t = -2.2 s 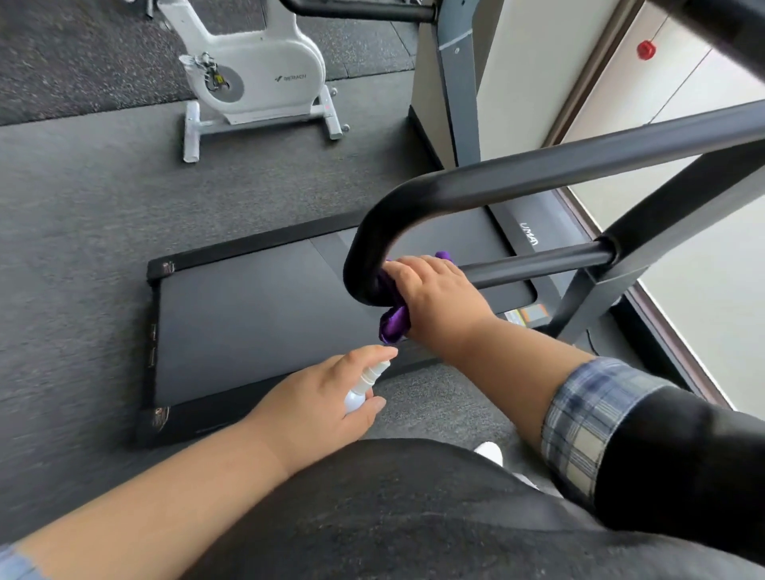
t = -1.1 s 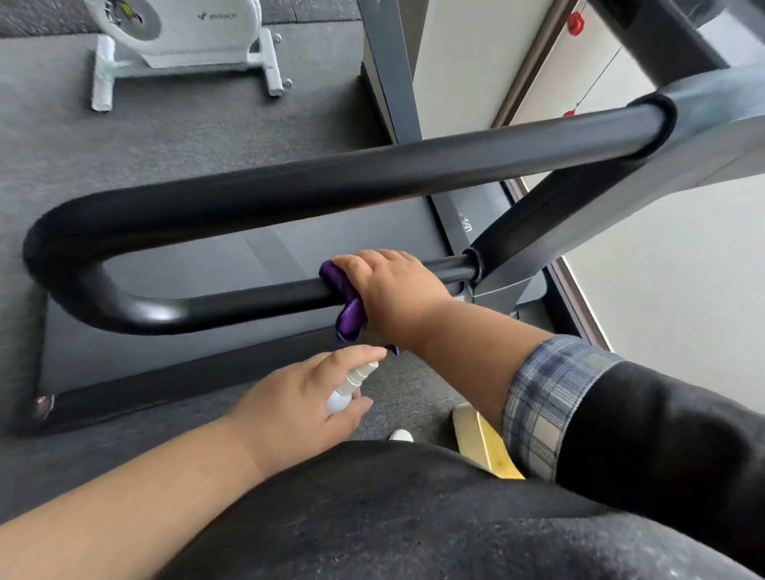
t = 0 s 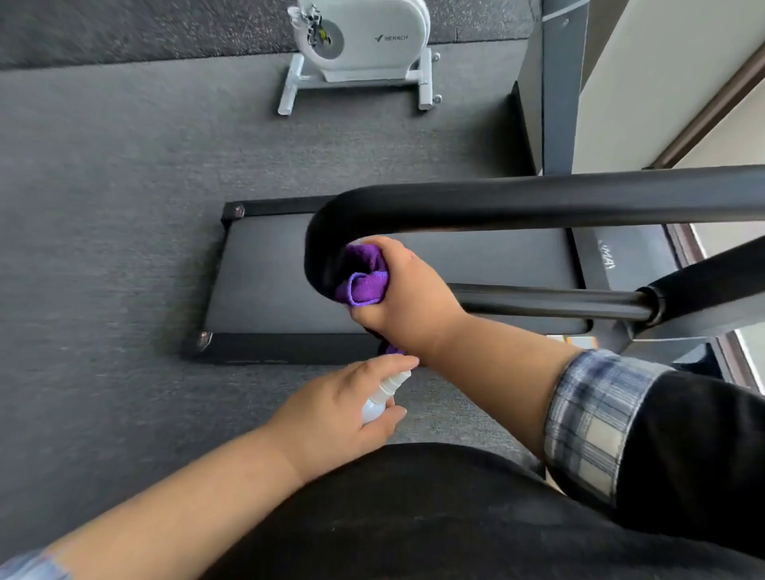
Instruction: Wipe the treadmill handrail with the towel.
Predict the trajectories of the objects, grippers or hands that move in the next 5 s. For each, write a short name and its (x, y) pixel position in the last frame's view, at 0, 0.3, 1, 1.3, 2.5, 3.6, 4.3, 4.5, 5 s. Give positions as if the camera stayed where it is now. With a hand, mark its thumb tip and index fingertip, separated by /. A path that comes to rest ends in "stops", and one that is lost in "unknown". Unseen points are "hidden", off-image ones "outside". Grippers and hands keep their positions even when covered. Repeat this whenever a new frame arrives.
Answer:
purple towel: (363, 279) (317, 282) (482, 307) (599, 307) (460, 305) (423, 294) (591, 297) (508, 295) (338, 279)
small white spray bottle: (378, 404) (314, 390) (464, 383) (533, 386) (426, 388) (350, 357) (341, 367) (335, 373) (292, 372)
left hand: (401, 415)/(415, 359) (338, 398)/(357, 348) (485, 398)/(520, 353) (554, 402)/(584, 353) (448, 399)/(463, 342) (374, 374)/(390, 326) (363, 383)/(377, 332) (357, 384)/(370, 333) (317, 380)/(321, 329)
right hand: (350, 308)/(357, 262) (313, 297)/(327, 270) (474, 324)/(486, 266) (583, 333)/(601, 277) (473, 330)/(467, 259) (446, 323)/(433, 269) (579, 329)/(602, 270) (498, 329)/(518, 271) (351, 243)/(362, 229)

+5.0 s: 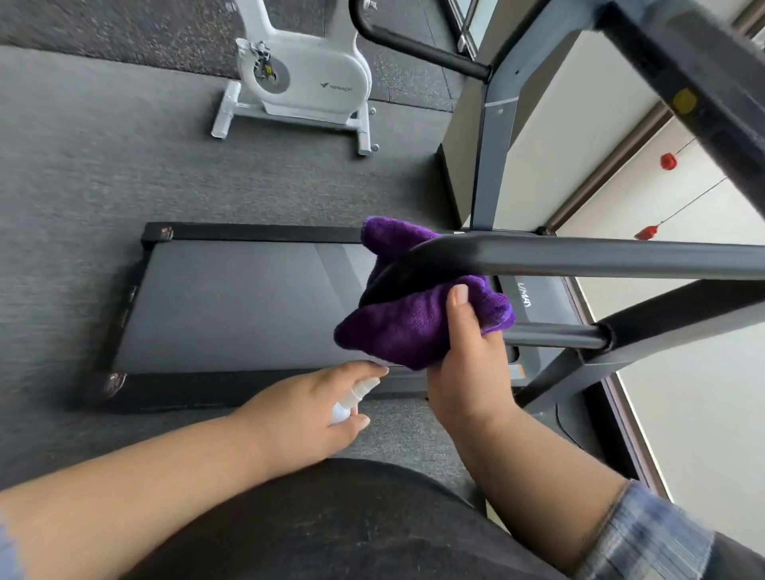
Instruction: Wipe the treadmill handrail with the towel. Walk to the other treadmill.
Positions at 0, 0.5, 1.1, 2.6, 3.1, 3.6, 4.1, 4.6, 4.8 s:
purple towel: (418, 313) (375, 291) (402, 307) (393, 308) (307, 387) (227, 469) outside outside outside
small white spray bottle: (345, 408) (342, 412) (337, 410) (314, 393) (243, 427) outside outside outside outside
left hand: (368, 414)/(380, 362) (363, 422)/(383, 392) (361, 419)/(380, 362) (346, 395)/(345, 337) (288, 413)/(248, 355) (111, 560)/outside outside outside outside
right hand: (448, 282)/(433, 268) (353, 296)/(379, 260) (373, 311)/(394, 258) (357, 380)/(355, 346) (301, 414)/(277, 364) (228, 445)/(212, 413) outside outside outside

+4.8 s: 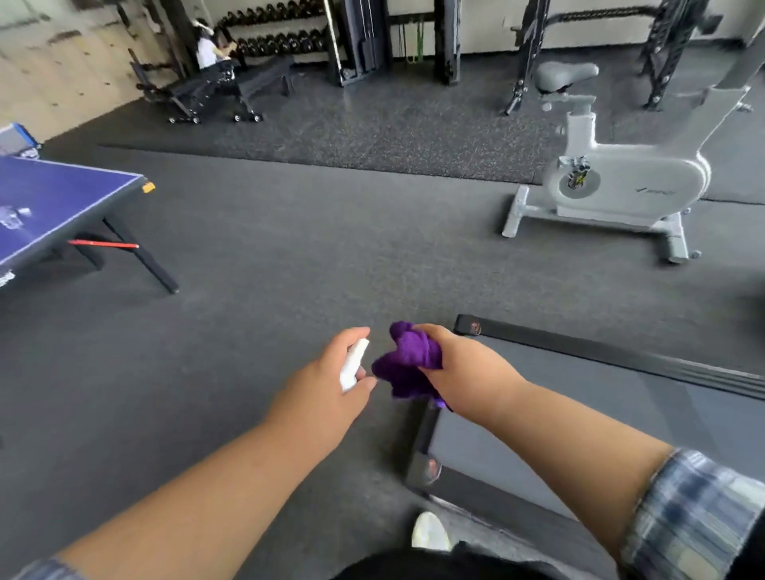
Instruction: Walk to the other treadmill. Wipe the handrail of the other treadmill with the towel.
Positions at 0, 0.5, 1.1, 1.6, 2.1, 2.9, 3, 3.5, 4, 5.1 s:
purple towel: (409, 361) (377, 242) (401, 161) (514, 101) (672, 54) outside outside outside outside outside
small white spray bottle: (350, 373) (314, 249) (357, 150) (483, 88) (644, 50) outside outside outside outside outside
left hand: (372, 377)/(366, 330) (317, 256)/(323, 230) (358, 153)/(371, 138) (484, 95)/(502, 76) (643, 56)/(679, 30) outside outside outside outside outside
right hand: (412, 361)/(404, 331) (376, 235)/(363, 244) (403, 151)/(407, 156) (523, 84)/(524, 98) (685, 31)/(686, 54) outside outside outside outside outside

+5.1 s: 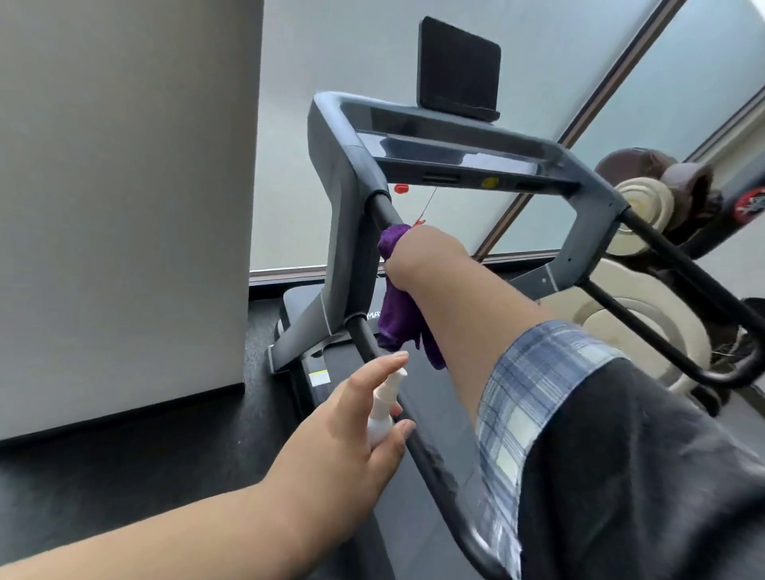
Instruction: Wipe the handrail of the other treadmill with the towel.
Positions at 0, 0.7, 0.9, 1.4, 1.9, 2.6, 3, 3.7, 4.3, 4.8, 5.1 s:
purple towel: (400, 293) (386, 261) (382, 257) (396, 280) (393, 278) (373, 241) (398, 289) (518, 485) (517, 537) (538, 555) (507, 476)
small white spray bottle: (380, 421) (310, 384) (317, 384) (272, 338) (283, 363) (287, 365) (369, 453) outside outside outside outside
left hand: (409, 429)/(413, 367) (345, 395)/(346, 325) (353, 401)/(358, 328) (303, 360)/(312, 285) (314, 388)/(332, 324) (315, 384)/(332, 323) (399, 470)/(423, 406) outside outside outside outside
right hand: (398, 273)/(395, 256) (369, 219)/(389, 215) (381, 231)/(393, 226) (392, 251)/(407, 244) (392, 261)/(406, 258) (382, 228)/(401, 211) (401, 265)/(414, 262) (500, 447)/(519, 447) (516, 535)/(565, 488) (522, 553)/(576, 511) (498, 425)/(525, 432)

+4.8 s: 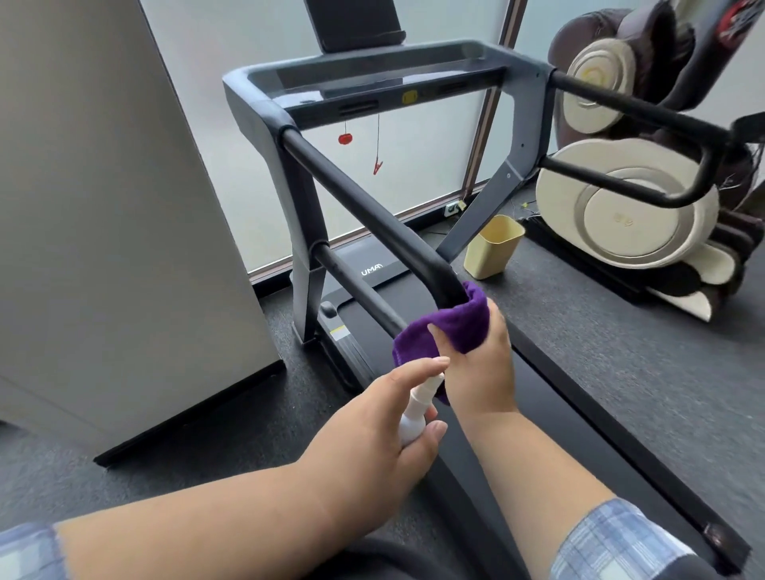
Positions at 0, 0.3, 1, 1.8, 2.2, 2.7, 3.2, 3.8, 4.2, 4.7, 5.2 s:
purple towel: (445, 326) (402, 276) (325, 203) (307, 182) (299, 176) (320, 197) (369, 240) (444, 312) (436, 370) (449, 325) (454, 343)
small white spray bottle: (414, 421) (391, 382) (249, 237) (219, 201) (205, 202) (230, 224) (287, 255) (368, 318) (369, 338) (387, 347) (396, 346)
left hand: (442, 429)/(453, 369) (422, 392)/(426, 327) (272, 243)/(263, 197) (239, 209)/(235, 165) (225, 210)/(218, 167) (247, 235)/(252, 192) (303, 272)/(320, 231) (387, 339)/(406, 290) (392, 356)/(410, 305) (408, 361)/(424, 307) (420, 361)/(438, 306)
right hand: (428, 325)/(471, 291) (383, 242)/(406, 242) (323, 179)/(338, 163) (302, 171)/(320, 159) (303, 152)/(318, 135) (316, 182)/(334, 171) (376, 232)/(390, 216) (422, 314)/(459, 273) (424, 361)/(451, 336) (427, 322)/(459, 279) (425, 340)/(457, 300)

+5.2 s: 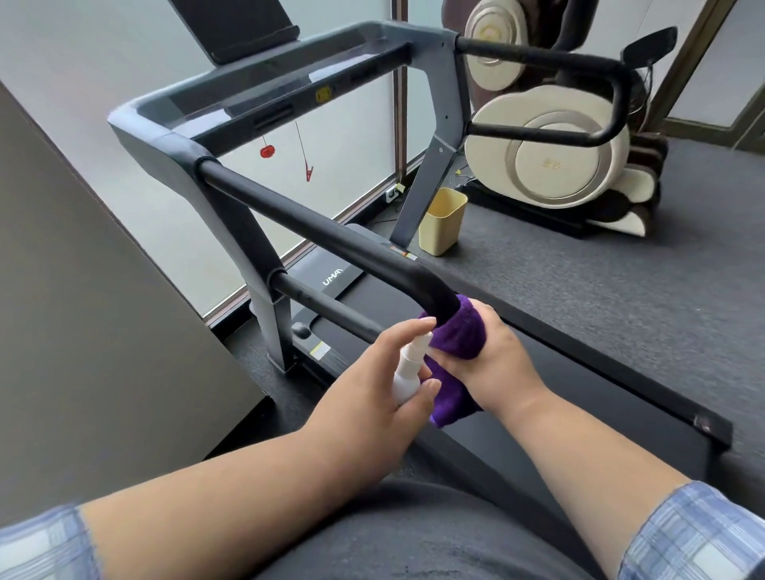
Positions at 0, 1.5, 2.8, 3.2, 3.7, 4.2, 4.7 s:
purple towel: (457, 349) (211, 179) (418, 318) (445, 374) (380, 319) (245, 280) (201, 272)
small white spray bottle: (408, 381) (167, 223) (340, 325) (345, 373) (250, 311) (170, 201) (208, 180)
left hand: (436, 388)/(440, 328) (196, 230)/(172, 185) (368, 335)/(366, 276) (376, 380)/(372, 318) (278, 319)/(267, 263) (191, 203)/(179, 159) (208, 187)/(215, 159)
right hand: (426, 355)/(446, 303) (223, 178)/(232, 155) (403, 314)/(430, 266) (432, 370)/(467, 322) (377, 320)/(391, 286) (241, 270)/(264, 240) (188, 268)/(214, 248)

